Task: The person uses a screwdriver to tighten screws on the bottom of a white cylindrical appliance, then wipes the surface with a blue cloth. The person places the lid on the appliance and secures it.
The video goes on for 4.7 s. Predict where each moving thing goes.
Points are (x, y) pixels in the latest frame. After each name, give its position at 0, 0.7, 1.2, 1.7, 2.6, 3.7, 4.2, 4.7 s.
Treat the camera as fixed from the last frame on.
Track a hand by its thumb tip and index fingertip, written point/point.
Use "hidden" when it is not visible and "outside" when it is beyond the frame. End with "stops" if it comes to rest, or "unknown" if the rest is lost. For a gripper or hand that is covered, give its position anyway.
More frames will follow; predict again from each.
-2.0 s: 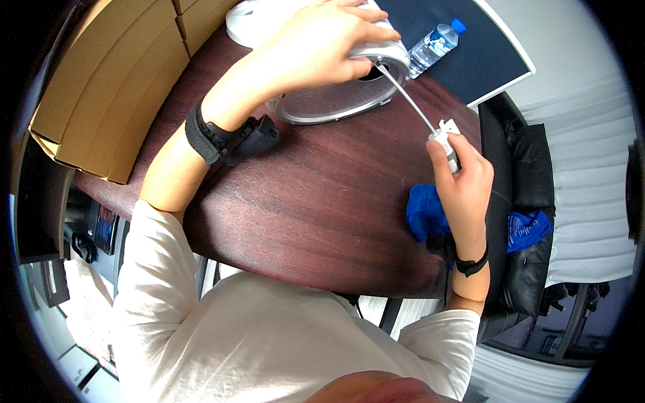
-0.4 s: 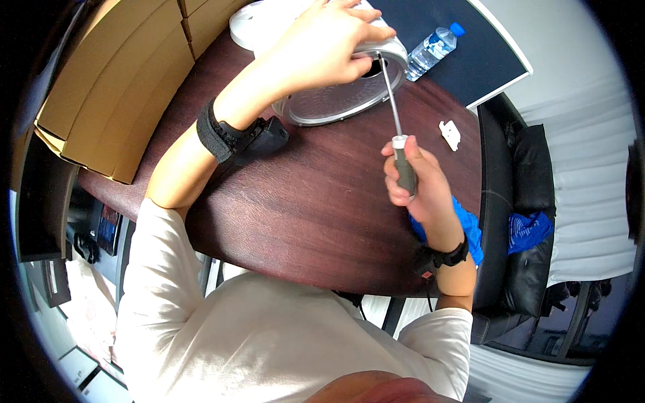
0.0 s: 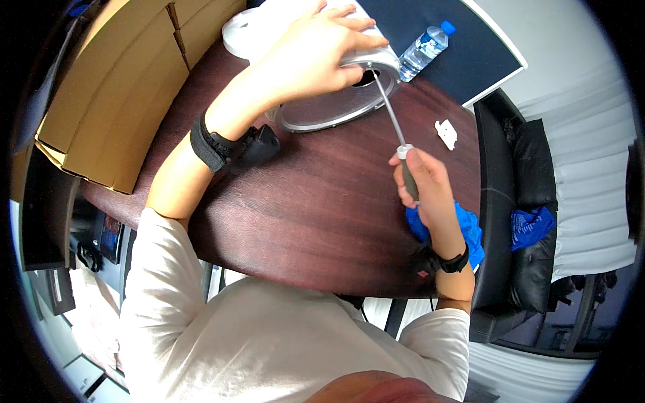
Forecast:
screwdriver with gray and white handle: (401, 139) (413, 126) (412, 126) (392, 135) (418, 125) (430, 119) (426, 109) (405, 124)
right hand: (407, 151)/(393, 164) (415, 143)/(422, 144) (414, 142)/(418, 145) (405, 142)/(383, 164) (417, 143)/(428, 143) (430, 138)/(445, 135) (431, 122)/(438, 132) (415, 131)/(398, 154)

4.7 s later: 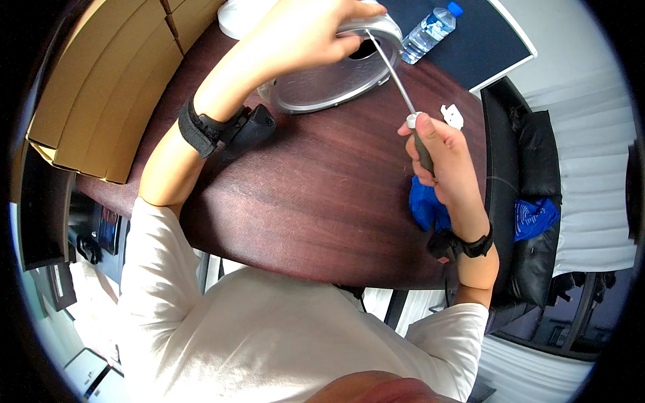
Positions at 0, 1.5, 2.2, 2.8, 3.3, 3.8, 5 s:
screwdriver with gray and white handle: (409, 105) (421, 106) (435, 102) (431, 92) (426, 93) (427, 91) (429, 104)
left hand: (347, 37)/(372, 7) (358, 43)/(383, 11) (359, 42)/(381, 13) (360, 35)/(378, 7) (356, 40)/(382, 9) (359, 43)/(385, 13) (361, 42)/(385, 11)
right hand: (420, 113)/(401, 136) (424, 122)/(429, 128) (435, 117)/(446, 127) (438, 105)/(440, 120) (429, 109)/(434, 116) (431, 102)/(438, 112) (430, 122)/(441, 127)

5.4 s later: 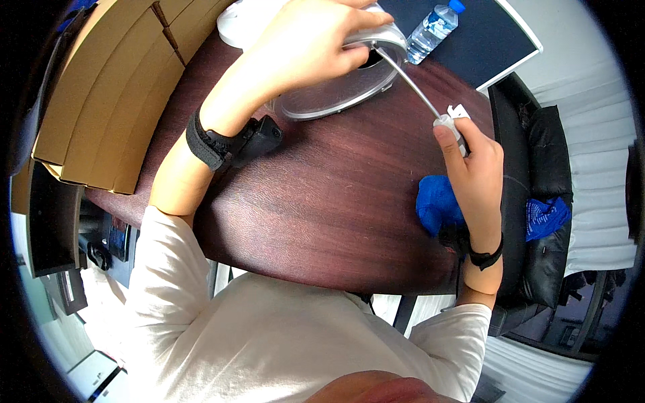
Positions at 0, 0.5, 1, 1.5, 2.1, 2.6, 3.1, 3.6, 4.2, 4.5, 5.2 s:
screwdriver with gray and white handle: (433, 110) (439, 99) (420, 111) (425, 107) (414, 92) (398, 103) (422, 110) (426, 107) (423, 109) (415, 103) (391, 119)
left hand: (358, 48)/(382, 13) (356, 49)/(381, 16) (355, 47)/(379, 14) (359, 42)/(386, 16) (352, 37)/(382, 9) (351, 36)/(381, 7) (354, 43)/(387, 14) (355, 43)/(386, 15) unknown
right hand: (436, 128)/(446, 134) (443, 113)/(457, 123) (432, 115)/(424, 146) (425, 124)/(437, 131) (413, 104)/(422, 109) (397, 112)/(398, 133) (421, 127)/(436, 136) (425, 127)/(444, 138) (423, 127)/(442, 139) (416, 117)/(431, 130) (396, 123)/(383, 154)

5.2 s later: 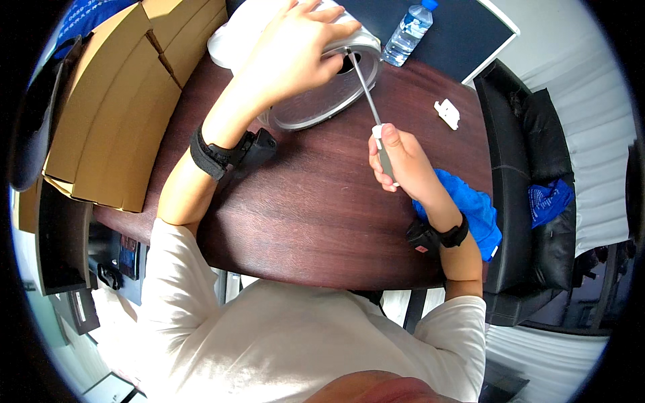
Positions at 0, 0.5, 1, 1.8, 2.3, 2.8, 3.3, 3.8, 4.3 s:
screwdriver with gray and white handle: (376, 118) (394, 108) (395, 106) (381, 110) (368, 112) (356, 123) (389, 114) (394, 107) (396, 107)
right hand: (381, 121)/(373, 152) (398, 122)/(409, 137) (398, 122)/(410, 134) (381, 121)/(388, 135) (372, 121)/(367, 145) (368, 126)/(348, 158) (389, 126)/(390, 146) (392, 127)/(410, 129) (393, 126)/(411, 126)

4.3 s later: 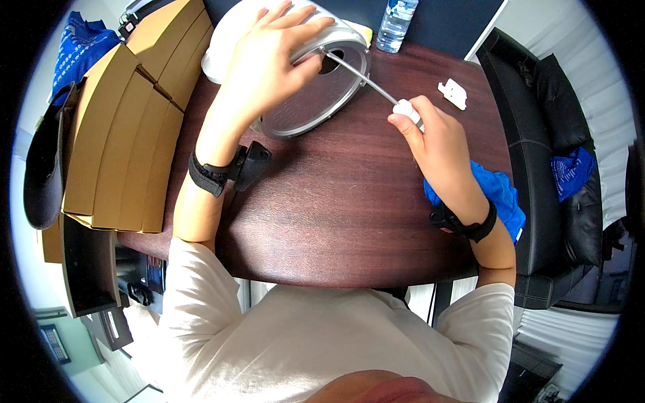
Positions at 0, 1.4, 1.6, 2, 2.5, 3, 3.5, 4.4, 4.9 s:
screwdriver with gray and white handle: (388, 97) (375, 79) (363, 92) (379, 98) (421, 86) (425, 112) (426, 119) (409, 108) (403, 107)
white cylindrical appliance: (289, 63) (283, 62) (284, 62) (286, 61) (303, 58) (268, 63) (246, 76) (293, 72) (294, 71)
left hand: (310, 55)/(335, 17) (297, 52)/(321, 16) (297, 51)/(321, 15) (309, 54)/(327, 17) (300, 49)/(309, 22) (233, 43)/(227, 43) (245, 86)/(266, 31) (316, 69)/(324, 30) (316, 67)/(332, 27)
right hand: (388, 118)/(409, 115) (381, 94)/(398, 99) (370, 102)/(371, 120) (385, 108)/(396, 126) (426, 100)/(436, 105) (433, 126)/(452, 128) (433, 133)/(455, 133) (413, 127)/(428, 121) (406, 123)/(420, 122)

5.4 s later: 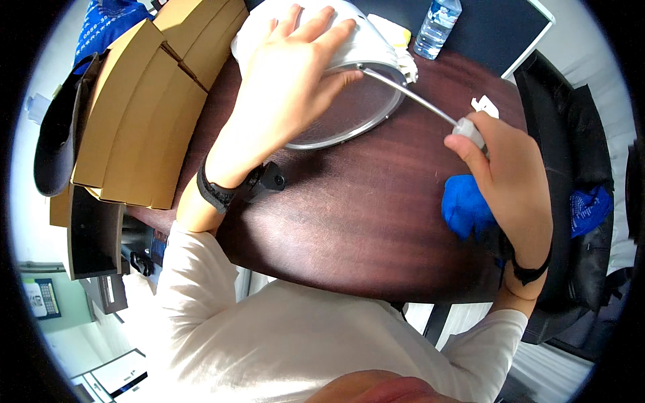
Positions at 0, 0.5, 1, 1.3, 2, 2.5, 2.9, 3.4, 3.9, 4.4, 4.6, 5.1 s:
screwdriver with gray and white handle: (448, 119) (465, 163) (441, 171) (414, 184) (451, 165) (451, 162) (453, 161) (452, 163) (453, 163) (458, 165) (464, 164) (440, 175)
white cylindrical appliance: (321, 69) (329, 83) (329, 85) (327, 84) (324, 85) (323, 84) (323, 85) (323, 85) (323, 85) (323, 83) (322, 84) (315, 83)
left hand: (345, 70)/(358, 20) (338, 88)/(364, 41) (339, 84)/(365, 39) (343, 85)/(367, 39) (366, 93)/(382, 39) (365, 92)/(382, 38) (365, 92)/(382, 38) (360, 90)/(380, 38) (361, 91)/(381, 39) (363, 92)/(382, 39) (362, 87)/(377, 39) (366, 91)/(376, 38)
right hand: (448, 143)/(471, 132) (453, 189)/(482, 172) (436, 194)/(444, 197) (422, 196)/(396, 219) (446, 190)/(460, 178) (442, 187)/(461, 174) (444, 187)/(463, 173) (445, 188)/(464, 175) (444, 188)/(463, 174) (449, 187)/(470, 172) (452, 189)/(476, 173) (442, 189)/(430, 204)

